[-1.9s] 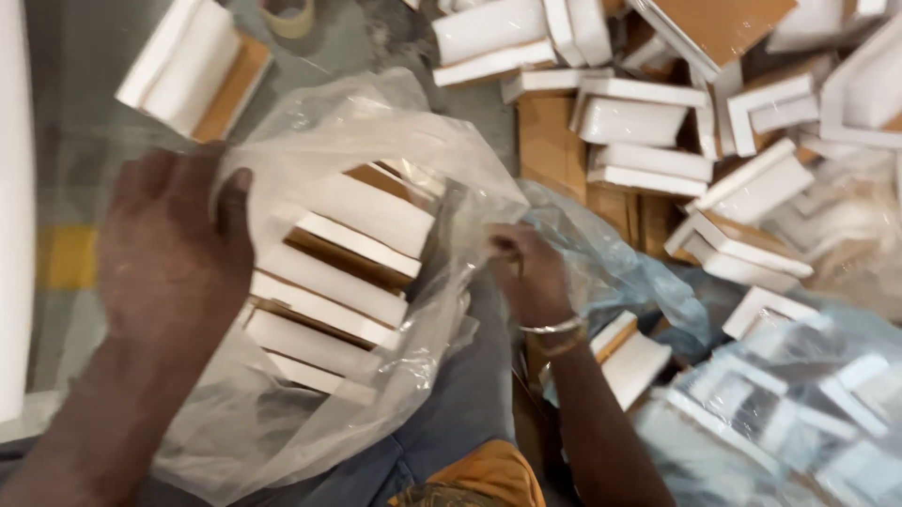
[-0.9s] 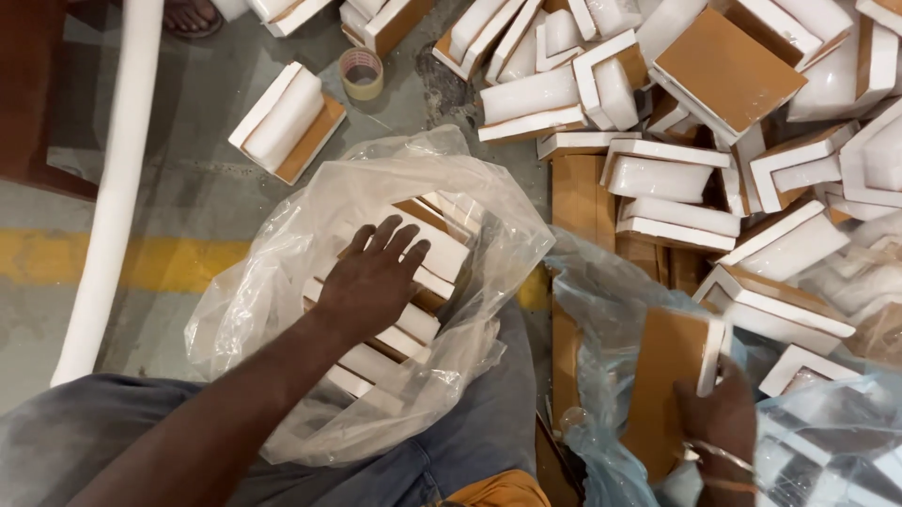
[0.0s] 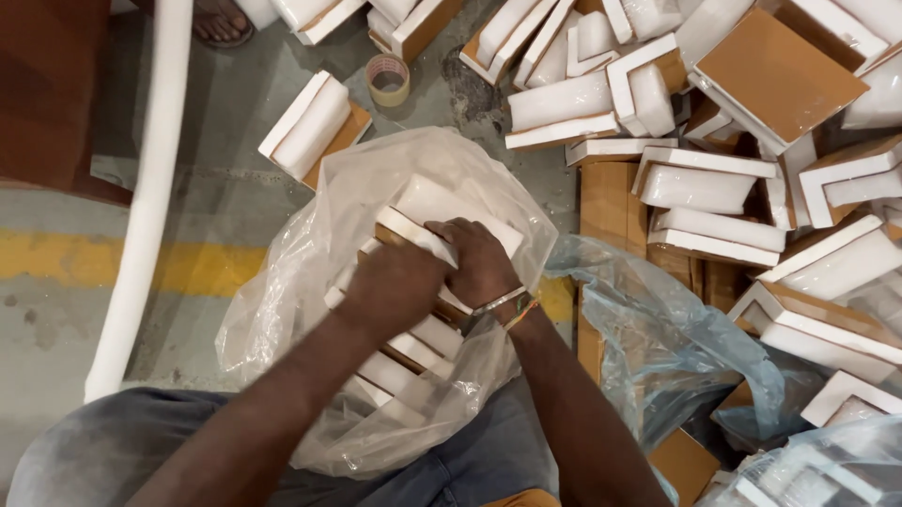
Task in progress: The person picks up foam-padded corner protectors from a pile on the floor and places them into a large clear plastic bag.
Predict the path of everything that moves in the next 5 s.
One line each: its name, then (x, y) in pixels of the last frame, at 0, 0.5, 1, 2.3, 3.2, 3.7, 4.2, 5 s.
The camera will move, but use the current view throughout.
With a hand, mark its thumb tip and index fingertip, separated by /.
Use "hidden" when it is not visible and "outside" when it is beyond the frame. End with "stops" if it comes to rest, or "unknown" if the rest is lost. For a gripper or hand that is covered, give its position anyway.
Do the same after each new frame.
large clear plastic bag: (388, 299) (388, 293) (393, 282) (398, 276) (393, 274) (394, 270) (371, 271) (371, 271)
foam-padded cardboard corner protector: (448, 237) (455, 225) (454, 220) (447, 223) hidden hidden (458, 217) (456, 219)
foam-padded cardboard corner protector: (700, 183) (700, 183) (700, 183) (700, 183) (700, 183) (700, 183) (700, 183) (670, 196)
left hand: (428, 283)/(435, 283) (413, 176)/(414, 142) (434, 166)/(446, 145) (439, 176)/(444, 156) (479, 134)/(487, 109) (495, 169)/(495, 114) (454, 232)/(434, 212) (435, 272)/(447, 211)
right hand: (437, 265)/(428, 224) (440, 270)/(437, 208) (439, 259)/(436, 204) (460, 238)/(458, 199) (413, 246)/(419, 206) (417, 242)/(423, 201) (567, 244)/(551, 225) (651, 232)/(684, 220)

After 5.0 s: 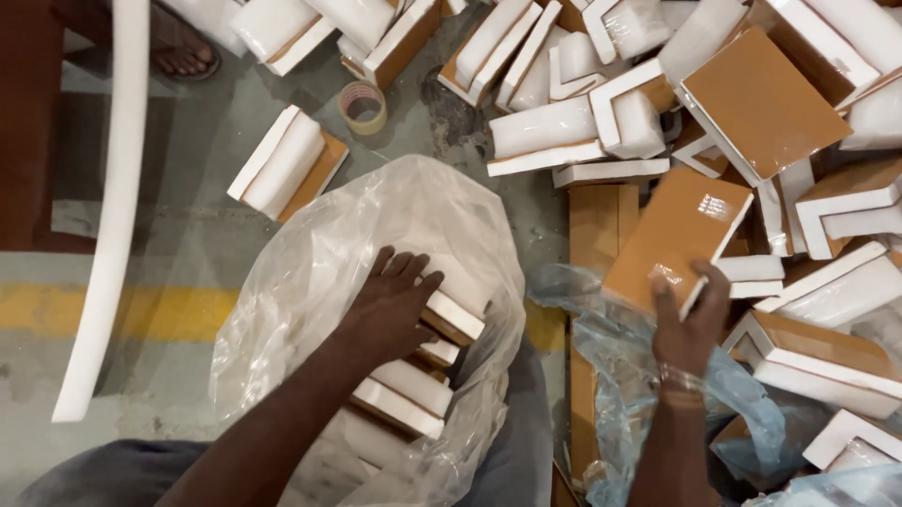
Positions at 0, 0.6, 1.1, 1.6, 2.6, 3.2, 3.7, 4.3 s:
large clear plastic bag: (369, 331) (369, 331) (369, 331) (383, 326) (389, 361) (391, 364) (378, 361) (378, 352)
foam-padded cardboard corner protector: (440, 303) (430, 343) (415, 403) (415, 403) (415, 403) (415, 403) (415, 403) hidden
foam-padded cardboard corner protector: (676, 239) (473, 331) (468, 280) (452, 305) (403, 272) (467, 292) (413, 274) (407, 236)
left hand: (428, 341)/(437, 273) (384, 237)/(398, 214) (387, 207)/(378, 196) (417, 207)/(433, 174) (551, 285)/(559, 267) (476, 281)/(506, 177) (391, 229)/(403, 208) (480, 327)/(487, 280)
right hand: (659, 279)/(694, 267) (549, 357)/(541, 294) (487, 329)/(496, 278) (450, 365)/(438, 331) (499, 216)/(474, 219) (505, 211)/(480, 184) (412, 282)/(429, 227) (451, 227)/(429, 217)

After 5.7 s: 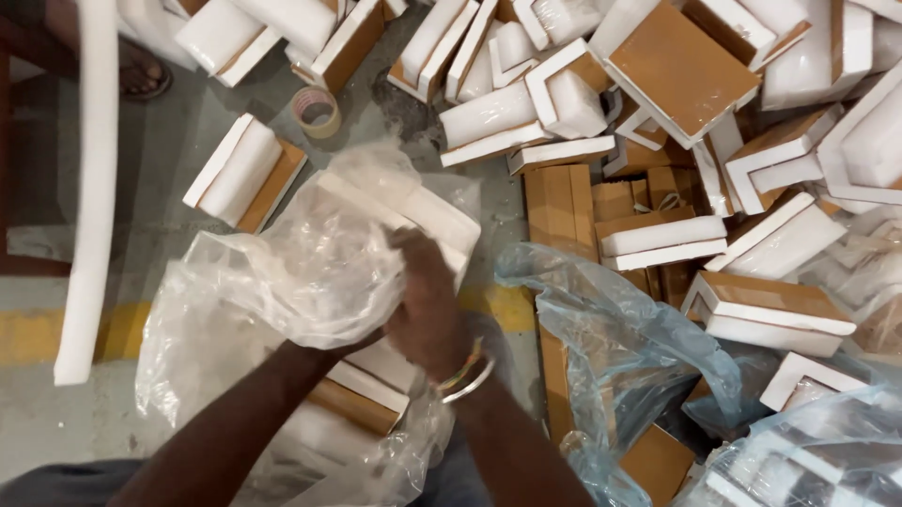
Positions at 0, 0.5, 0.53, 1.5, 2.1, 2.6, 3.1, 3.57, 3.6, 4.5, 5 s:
large clear plastic bag: (310, 324) (317, 323) (319, 322) (325, 313) (346, 320) (397, 234) (274, 209) (201, 186) (186, 177) (237, 125) (286, 163)
left hand: (429, 380)/(444, 351) (422, 336)/(431, 301) (412, 337)/(420, 304) (453, 262)/(444, 224) (298, 406)/(207, 400) unknown
right hand: (380, 280)/(384, 234) (375, 289)/(362, 265) (377, 292)/(365, 267) (416, 248)/(407, 220) (452, 297)/(458, 285) (515, 226)/(552, 191) (462, 198)/(480, 166) (389, 185)/(387, 173) (382, 183)/(378, 180) (418, 140)/(436, 135) (455, 190)/(460, 178)

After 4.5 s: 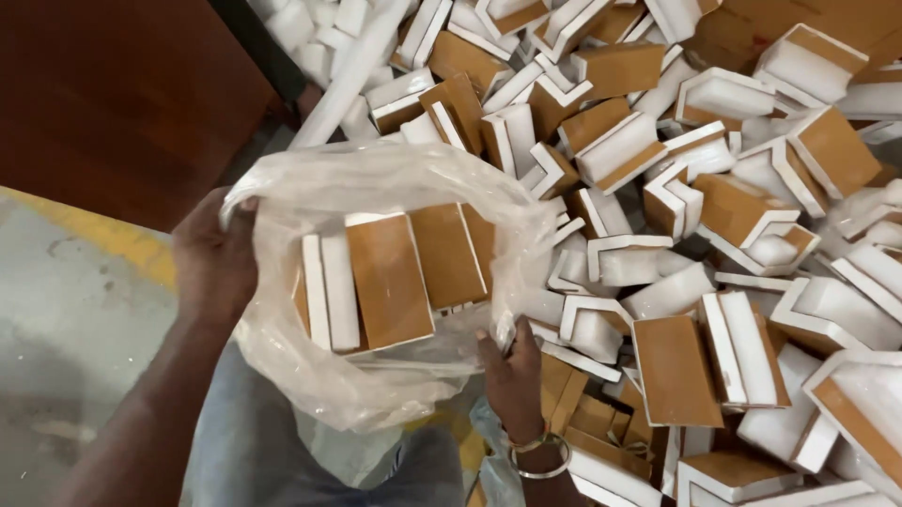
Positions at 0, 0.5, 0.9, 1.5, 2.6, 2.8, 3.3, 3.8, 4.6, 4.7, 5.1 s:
large clear plastic bag: (388, 282) (397, 300) (396, 263) (376, 227) (334, 335) (311, 346) (315, 346) (307, 349) (299, 348) (297, 349) (274, 345)
foam-padded cardboard corner protector: (390, 279) (390, 279) (390, 279) (423, 296) (330, 315) (348, 310) (339, 325) (230, 392) stops
foam-padded cardboard corner protector: (324, 289) (324, 289) (324, 289) (324, 289) (324, 289) (324, 289) (324, 289) (318, 317) (326, 310) (320, 317) (289, 331)
left hand: (246, 195)/(253, 195) (300, 219)/(287, 209) (330, 217)/(321, 211) (314, 197)/(296, 174) (231, 327)/(237, 322) (222, 328)/(244, 339) (214, 335)/(247, 325) (196, 347)/(229, 343) (203, 359)/(226, 334) (222, 361)/(249, 336) (189, 383)/(208, 349)
right hand: (480, 332)/(494, 333) (486, 372)/(496, 362) (403, 291)/(440, 266) (426, 299)/(437, 275) (371, 274)/(414, 237) (377, 267)/(417, 234) (401, 274)/(419, 254) (310, 320)/(345, 282) (354, 284)/(365, 262) (338, 288)/(362, 260) (309, 287)/(308, 249)

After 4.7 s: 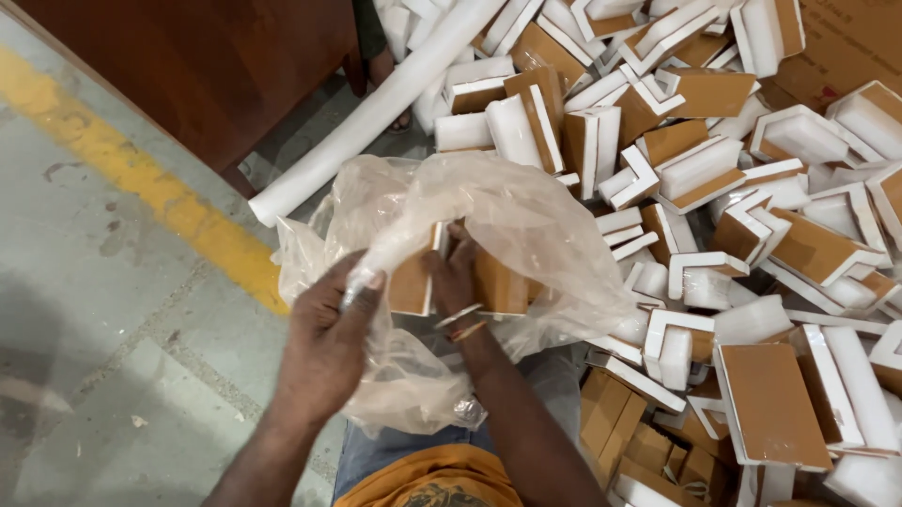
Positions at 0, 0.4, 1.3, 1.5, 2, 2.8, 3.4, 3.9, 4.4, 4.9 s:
large clear plastic bag: (454, 282) (429, 272) (403, 272) (395, 270) (405, 283) (429, 283) (412, 274) (431, 295) (486, 284) (460, 279)
foam-padded cardboard corner protector: (500, 279) (500, 279) (500, 279) (500, 279) (445, 260) (461, 267) (465, 307) stops
foam-padded cardboard corner protector: (416, 275) (391, 281) hidden hidden (383, 404) stops
left hand: (374, 278)/(392, 261) (331, 298)/(349, 266) (348, 363)/(363, 322) (315, 376)/(321, 332) (323, 323)/(345, 288) (335, 291)/(362, 255) (313, 306)/(201, 256) (320, 317)/(304, 296) (376, 217)/(344, 191) (338, 240)/(330, 256)
right hand: (427, 252)/(450, 229) (399, 244)/(405, 202) (406, 261)/(417, 230) (412, 258)/(426, 226) (458, 247)/(487, 213) (438, 232)/(444, 207) (554, 255)/(617, 237) (606, 259)/(598, 252) (696, 266)/(682, 258) (635, 180)/(645, 173)

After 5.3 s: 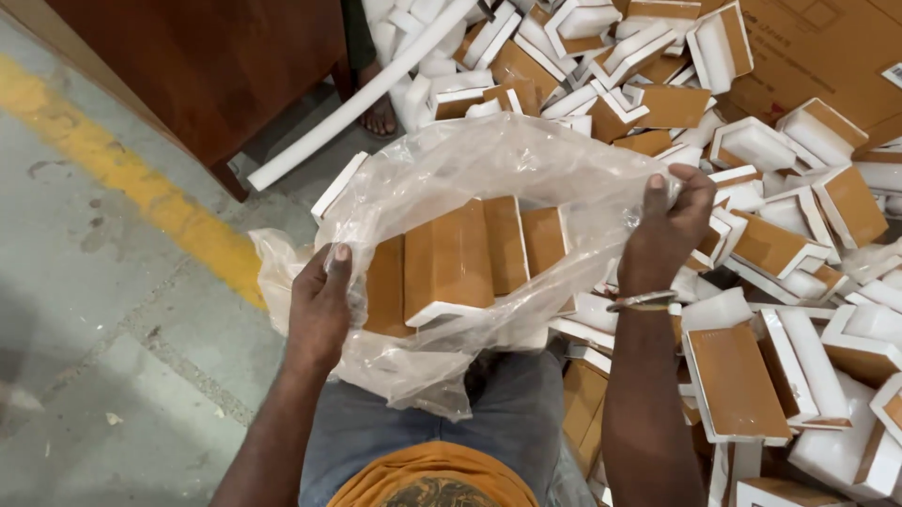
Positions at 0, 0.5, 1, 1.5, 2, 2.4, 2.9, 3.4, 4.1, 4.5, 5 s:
large clear plastic bag: (451, 261) (424, 286) (429, 272) (437, 273) (431, 267) (426, 274) (421, 280) (409, 299) (398, 255) (398, 261) (406, 270)
foam-padded cardboard corner protector: (448, 261) (448, 261) (448, 261) (431, 266) (383, 264) (363, 282) (363, 280) (347, 302) (336, 283) (354, 291) (354, 291)
left hand: (343, 248)/(365, 240) (319, 304)/(336, 305) (344, 299)/(351, 302) (305, 268)/(320, 253) (309, 262)/(323, 255) (309, 262)/(321, 257) (311, 279)/(321, 274) (316, 338)/(268, 328) (298, 319)/(294, 313) (315, 323)/(317, 332) (327, 332)/(311, 335)
right hand: (650, 184)/(669, 172) (531, 240)/(547, 220) (547, 219)/(595, 193) (446, 259)/(466, 239) (396, 279)/(424, 244) (355, 308)/(391, 259) (333, 336)/(376, 263) (332, 324)/(351, 266) (317, 322)/(311, 274) (451, 313)/(465, 284) (622, 319)/(681, 317)

